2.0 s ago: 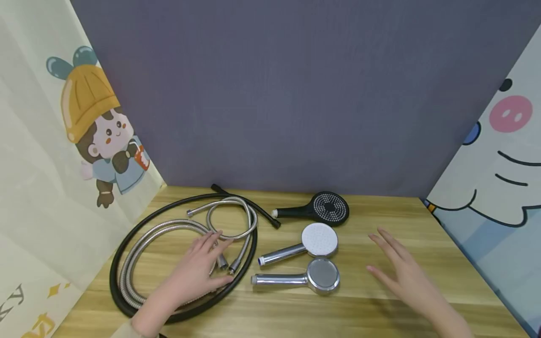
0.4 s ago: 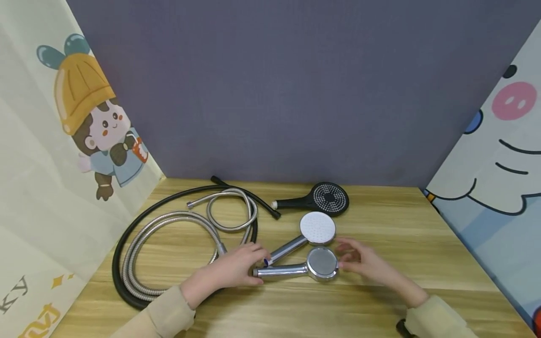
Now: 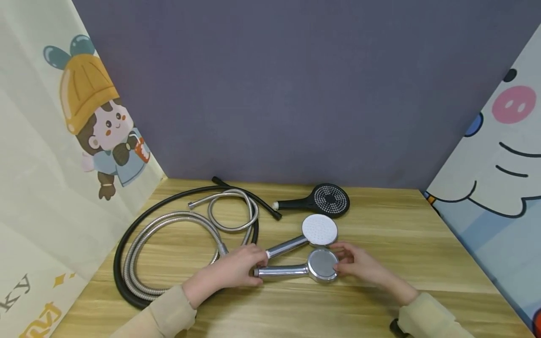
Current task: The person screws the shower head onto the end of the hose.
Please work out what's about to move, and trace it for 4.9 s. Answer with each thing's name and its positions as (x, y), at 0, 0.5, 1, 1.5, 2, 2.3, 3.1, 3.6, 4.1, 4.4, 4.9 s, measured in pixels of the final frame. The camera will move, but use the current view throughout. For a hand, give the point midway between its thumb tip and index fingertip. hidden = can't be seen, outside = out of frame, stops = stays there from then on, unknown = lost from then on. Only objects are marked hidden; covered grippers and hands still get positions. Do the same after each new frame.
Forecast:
chrome shower head with grey face: (308, 269) (313, 262) (322, 251) (325, 244) (325, 246) (322, 246) (320, 239) (313, 220) (306, 209) stops
left hand: (265, 279) (270, 272) (276, 267) (285, 271) (292, 284) (294, 290) (293, 284) (296, 270) (297, 260) (300, 258) (305, 258)
right hand: (335, 260) (342, 253) (352, 239) (354, 229) (349, 223) (347, 217) (345, 214) (342, 214) (322, 218) (315, 220) (313, 222)

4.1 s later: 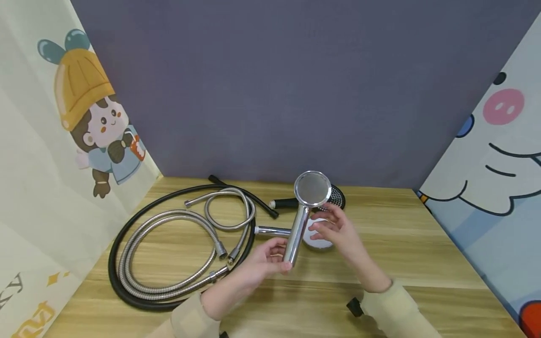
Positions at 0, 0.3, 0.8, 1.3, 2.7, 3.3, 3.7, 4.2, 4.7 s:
chrome shower head with grey face: (304, 207) (304, 206) (308, 207) (310, 209) (334, 207) (349, 210) (355, 213) (358, 216) (360, 216)
left hand: (295, 257) (298, 256) (303, 256) (306, 258) (272, 257) (238, 256) (222, 262) (216, 273) (216, 277)
right hand: (319, 216) (312, 218) (311, 220) (309, 224) (333, 220) (347, 224) (352, 226) (356, 228) (357, 228)

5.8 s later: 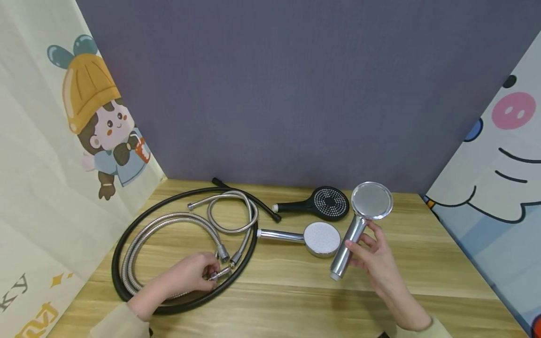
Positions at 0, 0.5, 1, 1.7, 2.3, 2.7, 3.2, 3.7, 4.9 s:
left hand: (217, 283) (220, 270) (225, 261) (235, 253) (229, 274) (227, 279) (222, 259) (223, 244) (229, 241)

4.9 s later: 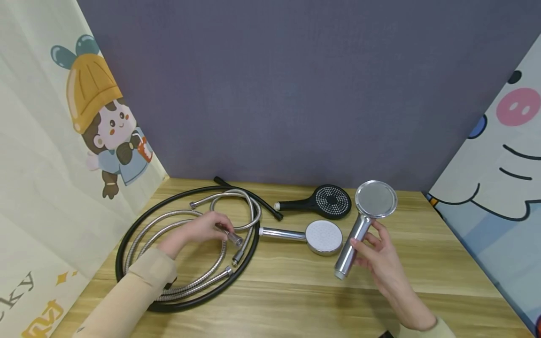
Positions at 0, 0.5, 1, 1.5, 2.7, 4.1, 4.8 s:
chrome shower head with grey face: (363, 220) (362, 216) (360, 208) (357, 197) (354, 186) stops
left hand: (231, 239) (238, 235) (247, 225) (255, 221) (282, 227) (296, 224) (300, 226)
right hand: (362, 232) (362, 228) (358, 218) (355, 208) (351, 192) (348, 185) (350, 185)

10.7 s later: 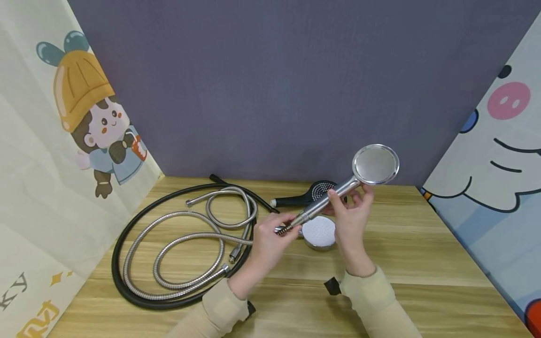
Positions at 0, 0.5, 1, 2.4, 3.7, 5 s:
chrome shower head with grey face: (353, 182) (352, 183) (349, 188) (338, 192) (325, 194) (316, 212)
left hand: (302, 224) (301, 225) (305, 222) (307, 218) (295, 221) (281, 229)
right hand: (347, 186) (347, 187) (345, 189) (333, 195) (345, 198) (352, 215)

